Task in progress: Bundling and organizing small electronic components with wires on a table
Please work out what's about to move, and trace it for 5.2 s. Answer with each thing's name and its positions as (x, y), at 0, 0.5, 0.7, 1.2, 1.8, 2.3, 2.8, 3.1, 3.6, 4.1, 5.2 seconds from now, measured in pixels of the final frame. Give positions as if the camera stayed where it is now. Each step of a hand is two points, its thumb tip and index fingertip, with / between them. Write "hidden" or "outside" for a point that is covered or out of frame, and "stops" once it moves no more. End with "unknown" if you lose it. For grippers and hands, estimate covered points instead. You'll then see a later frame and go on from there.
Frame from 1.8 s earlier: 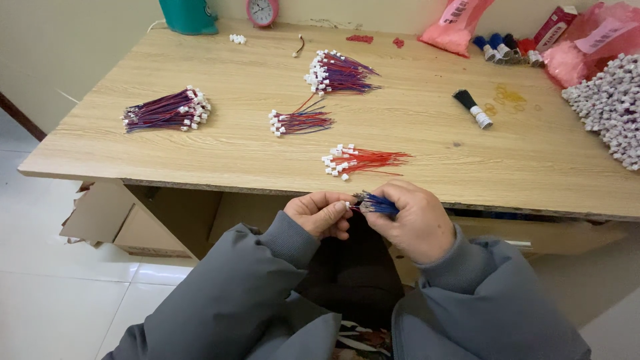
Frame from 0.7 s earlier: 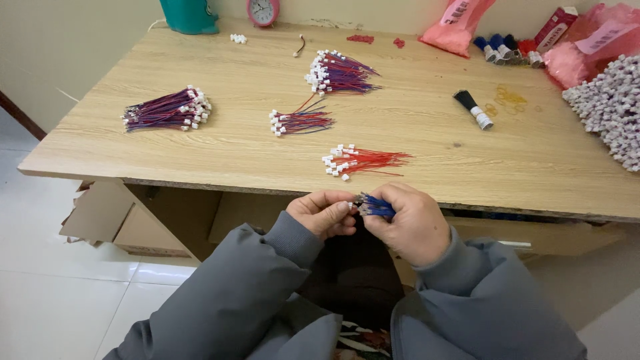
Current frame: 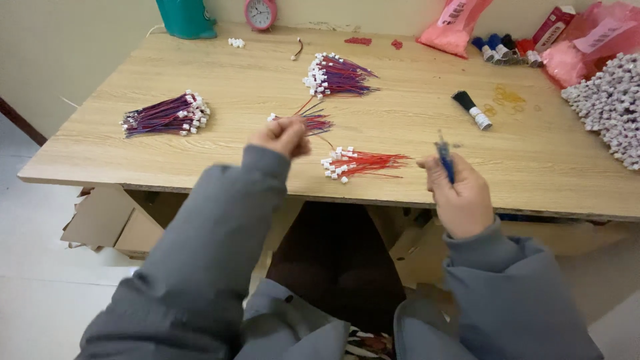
bundle of blue wires: (446, 163) (422, 173) (418, 175) (416, 179) (412, 179) (409, 182) (396, 187) (397, 187) (400, 187) (399, 192) (390, 192)
red wire with white connector: hidden hidden hidden hidden hidden (359, 153) (371, 182) (371, 185) (370, 186) (365, 187) (363, 190)
left hand: (303, 126)/(304, 122) (346, 164)/(346, 152) (345, 171)/(343, 158) (314, 130)/(319, 125) (341, 149)/(341, 145) (339, 144)/(347, 137) (366, 180)/(367, 175) (363, 183)/(365, 180) (360, 188)/(364, 177) (358, 190)/(360, 175) (359, 192)/(358, 177)
right hand: (434, 158)/(424, 167) (409, 166)/(400, 178) (406, 170)/(399, 180) (406, 174)/(397, 182) (400, 180)/(393, 183) (390, 174)/(387, 177) (377, 180)/(373, 181) (377, 183)/(376, 182) (378, 186)/(378, 183) (380, 190)/(380, 188) (374, 193)/(377, 189)

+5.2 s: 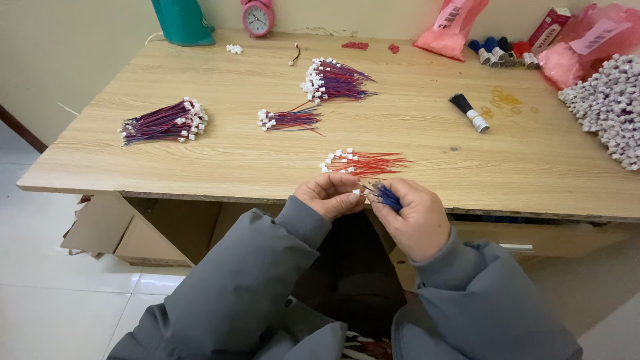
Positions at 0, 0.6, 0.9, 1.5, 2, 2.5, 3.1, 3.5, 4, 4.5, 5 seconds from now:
bundle of blue wires: (388, 197) (442, 168) (445, 170) (429, 179) (426, 181) (414, 183) (412, 184) (382, 155) (392, 171) (372, 184) (372, 184)
pile of red wires with white connectors: (360, 162) (360, 162) (360, 162) (360, 162) (360, 162) (360, 162) (363, 156) (349, 153) (342, 149) stops
red wire with white connector: (362, 195) (337, 139) (293, 112) hidden hidden hidden hidden hidden hidden hidden hidden
red wire with white connector: hidden hidden hidden hidden hidden (365, 179) (358, 168) (342, 170) (346, 175) (349, 186) (350, 188)
left hand: (358, 197)/(357, 182) (318, 139)/(313, 122) (285, 115)/(282, 106) (354, 152)/(352, 146) (340, 146)/(344, 142) (350, 190)/(339, 182) (335, 157)/(331, 157) (327, 162)/(325, 164) (333, 173)/(332, 172) (341, 174)/(342, 178) (339, 177)/(347, 181)
right hand: (373, 198)/(376, 194) (430, 165)/(420, 175) (433, 164)/(420, 173) (417, 174)/(408, 184) (415, 175)/(406, 187) (403, 177)/(396, 189) (400, 179)/(394, 192) (376, 157)/(376, 164) (368, 170)/(372, 175) (358, 185)/(361, 187) (359, 187)/(361, 188)

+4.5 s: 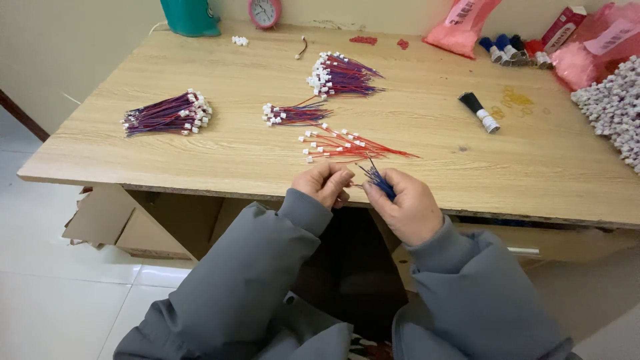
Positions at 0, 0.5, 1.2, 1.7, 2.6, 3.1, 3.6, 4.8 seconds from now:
bundle of blue wires: (381, 183) (381, 184) (377, 187) (379, 186) (380, 186) (380, 186) (376, 189) (414, 167)
left hand: (348, 172)/(350, 176) (346, 175)/(354, 179) (348, 175)/(353, 179) (350, 177)/(355, 180) (351, 174)/(356, 181) (350, 175)/(355, 182) (355, 179)/(357, 184) (330, 168)/(328, 157)
right hand: (366, 184)/(370, 186) (367, 185)/(369, 187) (367, 193)/(371, 191) (367, 191)/(374, 191) (367, 191)/(375, 189) (366, 190)/(374, 191) (363, 193)/(370, 191) (404, 162)/(397, 172)

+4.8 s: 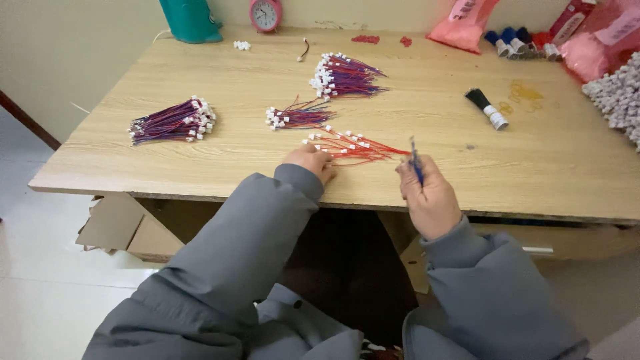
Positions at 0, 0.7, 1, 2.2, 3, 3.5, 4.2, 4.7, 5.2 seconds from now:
bundle of blue wires: (417, 167) (450, 138) (448, 136) (390, 174) (388, 177) (393, 176) (394, 183) (384, 190) (383, 193)
red wire with white connector: (348, 164) (359, 167) (372, 168) (371, 183) (370, 185) (369, 185) (368, 187) (365, 193) (366, 193)
left hand: (333, 169)/(331, 158) (333, 170)/(334, 164) (340, 163)/(344, 155) (366, 184)/(363, 181) (363, 183)/(366, 182) (359, 183)/(363, 184) stops
right hand: (406, 162)/(400, 173) (436, 130)/(426, 134) (431, 133)/(421, 138) (377, 179)/(378, 186) (376, 179)/(375, 186) (382, 176)/(379, 191) (374, 188)/(379, 189) (371, 199)/(377, 199) (373, 199)/(383, 202)

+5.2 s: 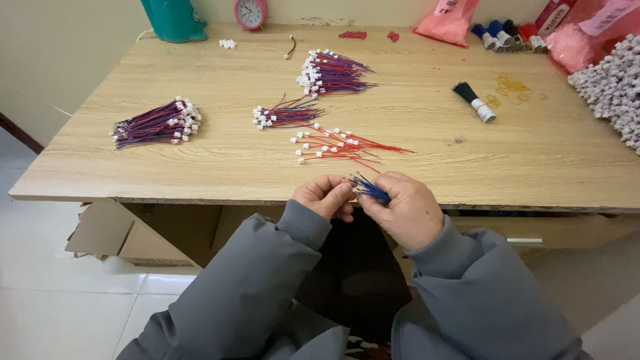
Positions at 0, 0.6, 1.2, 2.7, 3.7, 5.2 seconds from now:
bundle of blue wires: (373, 191) (375, 186) (374, 183) (475, 142) (450, 128) (382, 176)
red wire with white connector: (356, 191) (356, 190) (354, 191) (287, 107) hidden hidden
red wire with white connector: hidden hidden hidden hidden (333, 160) (355, 182)
left hand: (348, 185)/(352, 184) (346, 185)/(352, 184) (344, 183)/(352, 183) (264, 99)/(259, 97) (317, 164)/(311, 161) (344, 180)/(348, 175)
right hand: (363, 197)/(373, 200) (362, 188)/(373, 193) (363, 189)/(370, 188) (458, 136)/(441, 146) (441, 116)/(425, 122) (363, 171)/(361, 182)

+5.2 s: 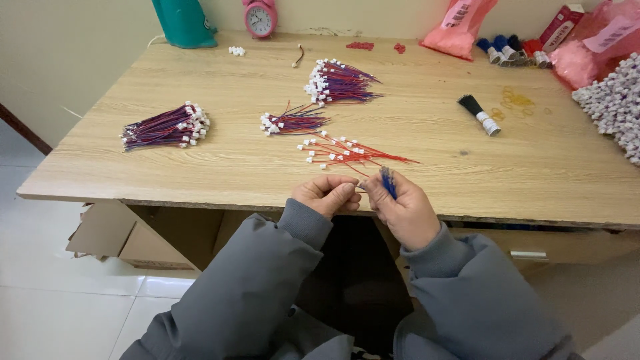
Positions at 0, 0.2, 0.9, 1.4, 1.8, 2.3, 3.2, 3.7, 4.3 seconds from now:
bundle of blue wires: (388, 183) (391, 186) (382, 191) (382, 192) (377, 196) (455, 163) (417, 177) (408, 181) (391, 190)
red wire with white connector: (361, 188) (359, 188) (357, 191) (358, 192) (361, 196) (310, 117) hidden hidden hidden
red wire with white connector: hidden hidden hidden hidden hidden hidden (364, 171) (360, 157) (363, 186)
left hand: (350, 186)/(353, 181) (349, 187)/(353, 179) (347, 189)/(347, 177) (350, 191)/(348, 180) (353, 192)/(351, 183) (292, 119)/(290, 111) (337, 161)/(337, 156) (326, 149)/(330, 147) (357, 191)/(354, 176)
right hand: (370, 177)/(367, 188) (366, 188)/(369, 183) (368, 192)/(370, 190) (367, 192)/(374, 194) (366, 198)/(371, 198) (439, 156)/(432, 165) (405, 169)/(397, 181) (396, 175)/(394, 179) (372, 184)/(373, 188)

